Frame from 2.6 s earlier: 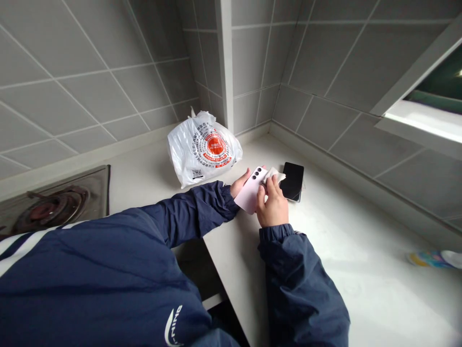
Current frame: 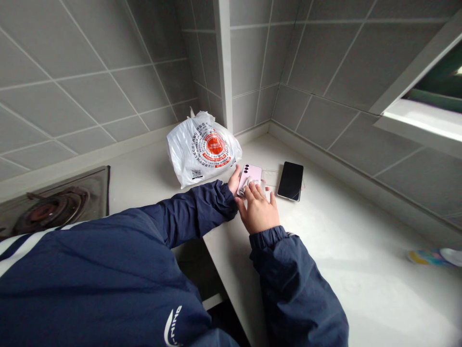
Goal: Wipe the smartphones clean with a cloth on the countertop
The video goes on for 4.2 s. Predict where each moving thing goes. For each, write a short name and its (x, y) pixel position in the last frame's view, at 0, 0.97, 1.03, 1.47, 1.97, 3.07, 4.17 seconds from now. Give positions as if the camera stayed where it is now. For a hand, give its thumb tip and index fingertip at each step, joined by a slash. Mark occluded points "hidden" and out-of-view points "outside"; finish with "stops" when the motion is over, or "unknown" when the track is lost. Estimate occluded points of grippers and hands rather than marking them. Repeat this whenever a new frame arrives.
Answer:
pink smartphone: (250, 180) (249, 190) (251, 188) (250, 191) (250, 195) (252, 199) (251, 193)
white cleaning cloth: (253, 187) (263, 179) (261, 179) (264, 180) (268, 177) (269, 180) (268, 182)
left hand: (239, 166)/(265, 177) (244, 170)/(271, 177) (244, 170)/(271, 177) (246, 171)/(268, 178) (252, 176)/(269, 174) (258, 183)/(270, 190) (254, 174)/(271, 185)
right hand: (238, 198)/(243, 186) (243, 195)/(253, 177) (242, 195)/(250, 177) (242, 194)/(246, 180) (244, 192)/(257, 174) (259, 194)/(267, 179) (264, 196)/(263, 183)

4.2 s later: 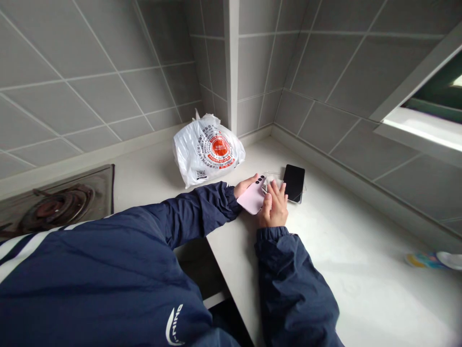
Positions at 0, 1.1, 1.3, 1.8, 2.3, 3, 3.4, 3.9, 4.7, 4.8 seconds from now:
pink smartphone: (254, 195) (255, 183) stops
white cleaning cloth: (271, 184) (255, 190) (256, 192) (256, 190) (256, 188) (251, 191) (253, 189) (258, 188) (256, 189) (254, 190)
left hand: (257, 176)/(274, 186) (244, 169)/(268, 177) stops
right hand: (267, 197)/(266, 184) (246, 200)/(245, 193) (244, 200)/(245, 194) (249, 199)/(248, 193) (250, 199)/(249, 192) (245, 202)/(242, 193) (249, 200)/(245, 191) (252, 199)/(251, 191) (250, 200)/(249, 191) (247, 201)/(245, 192)

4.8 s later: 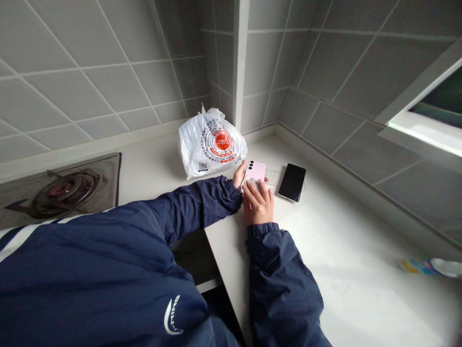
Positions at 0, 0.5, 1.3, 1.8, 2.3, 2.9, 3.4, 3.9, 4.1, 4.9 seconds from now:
pink smartphone: (254, 176) (255, 176) (256, 185) (257, 179) (261, 176) (271, 175) (275, 176) (271, 175) stops
white cleaning cloth: (253, 185) (254, 184) (269, 178) (252, 185) (262, 195) (271, 197) (273, 198) (272, 197) (273, 197) (308, 201)
left hand: (245, 161)/(268, 173) (245, 162)/(268, 171) (257, 173)/(274, 173) (253, 170)/(271, 173) (255, 168)/(266, 170) (265, 176)/(266, 163) (272, 174)/(271, 162) (268, 172)/(269, 163) (267, 173)/(268, 165) (261, 157)/(264, 166)
right hand: (245, 195)/(244, 187) (248, 195)/(247, 187) (250, 191)/(262, 175) (247, 196)/(248, 183) (264, 194)/(263, 186) (265, 188)/(267, 196) (265, 191)/(265, 200) (265, 191)/(264, 200) (268, 191)/(265, 203) (297, 197)/(307, 198)

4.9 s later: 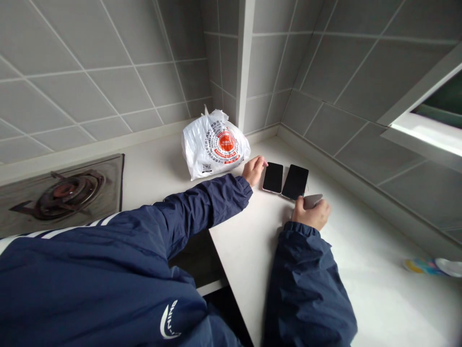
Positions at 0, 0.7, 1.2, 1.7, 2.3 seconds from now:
large black smartphone: (295, 182) (296, 182) (305, 174) (257, 175) (253, 181)
white cleaning cloth: (312, 201) (304, 197) (300, 200) (270, 196) (268, 197)
left hand: (264, 158)/(268, 167) (256, 169)/(257, 182) (245, 163)/(255, 175) (247, 166)/(267, 174) (244, 171)/(264, 180)
right hand: (301, 198)/(311, 199) (291, 191)/(300, 198) (304, 185)/(301, 192) (263, 187)/(262, 191) (274, 192)/(277, 189)

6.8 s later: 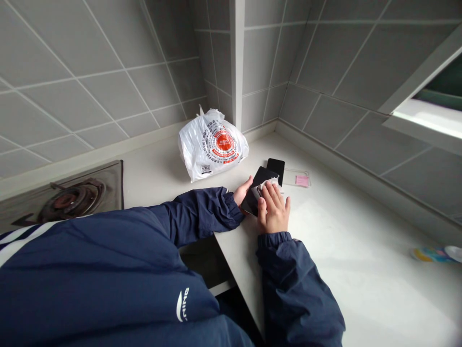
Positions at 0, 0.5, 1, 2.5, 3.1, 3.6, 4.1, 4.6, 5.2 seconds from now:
large black smartphone: (260, 190) hidden hidden (255, 183) (249, 180) (249, 180) (258, 181) (253, 185) (254, 181)
white cleaning cloth: (269, 189) (278, 181) (279, 178) (252, 193) (249, 193) (249, 194) (254, 190) (264, 170) (252, 194)
right hand: (261, 199)/(261, 186) (262, 191)/(273, 175) (261, 190)/(270, 172) (242, 209)/(240, 196) (235, 211)/(236, 195) (236, 211)/(237, 195) (239, 207)/(244, 190) (248, 181)/(253, 167) (238, 208)/(240, 193)

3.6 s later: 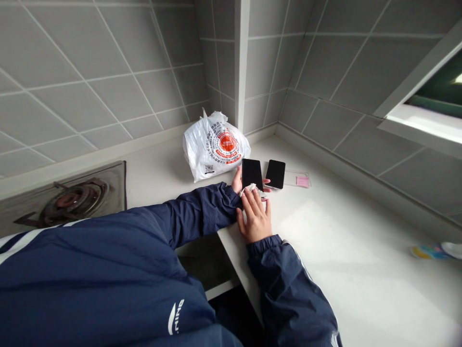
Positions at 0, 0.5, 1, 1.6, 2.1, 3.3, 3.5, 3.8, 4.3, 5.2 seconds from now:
large black smartphone: (252, 180) (261, 181) (255, 186) (257, 181) (252, 188) (255, 181) (256, 180) (255, 179) (258, 183) (253, 192)
white cleaning cloth: (252, 193) (256, 189) (267, 170) (255, 193) (264, 167) (260, 191) (263, 184) (268, 172) (260, 191) (264, 169)
left hand: (241, 168)/(268, 172) (245, 171)/(274, 186) (248, 171)/(264, 168) (244, 168)/(274, 180) (247, 168)/(262, 162) (244, 169)/(270, 178) (244, 169)/(270, 173) (246, 170)/(266, 167) (246, 169)/(270, 175) (247, 169)/(262, 166)
right hand: (239, 210)/(240, 194) (242, 206)/(247, 189) (251, 181)/(256, 167) (242, 207)/(243, 192) (252, 177)/(253, 164) (243, 204)/(252, 190) (243, 191)/(253, 179) (249, 176)/(258, 166) (245, 201)/(252, 189) (253, 178)/(253, 165)

